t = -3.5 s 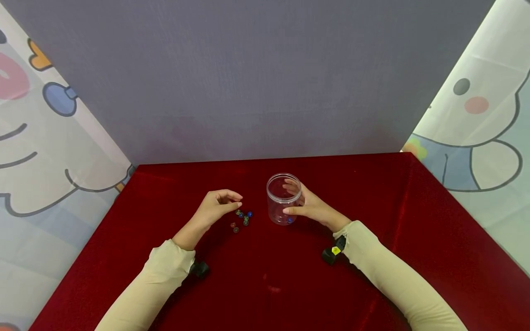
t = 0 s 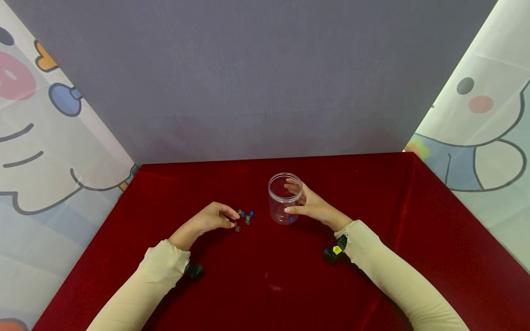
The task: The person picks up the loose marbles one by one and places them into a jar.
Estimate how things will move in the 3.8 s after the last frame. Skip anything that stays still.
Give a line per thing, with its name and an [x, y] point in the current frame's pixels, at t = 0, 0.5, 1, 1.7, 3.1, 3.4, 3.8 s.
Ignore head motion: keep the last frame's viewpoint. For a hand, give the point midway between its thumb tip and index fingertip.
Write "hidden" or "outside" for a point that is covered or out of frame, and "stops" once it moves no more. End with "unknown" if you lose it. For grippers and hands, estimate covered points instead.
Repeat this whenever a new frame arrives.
reddish glass marble: [235, 223] [235, 223] [235, 223] [235, 223] [240, 206] [244, 202] [251, 195]
left hand: [233, 226] [234, 227] [234, 226] [233, 228] [238, 209] [243, 205] [250, 198]

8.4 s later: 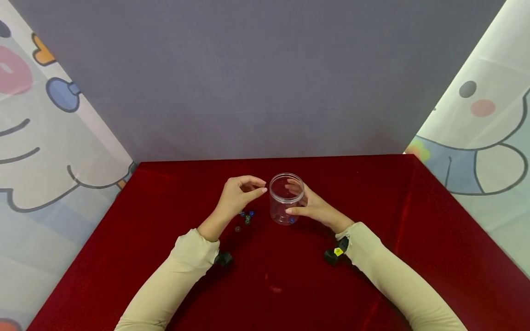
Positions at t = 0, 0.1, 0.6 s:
left hand: [264, 189] [263, 189] [254, 192]

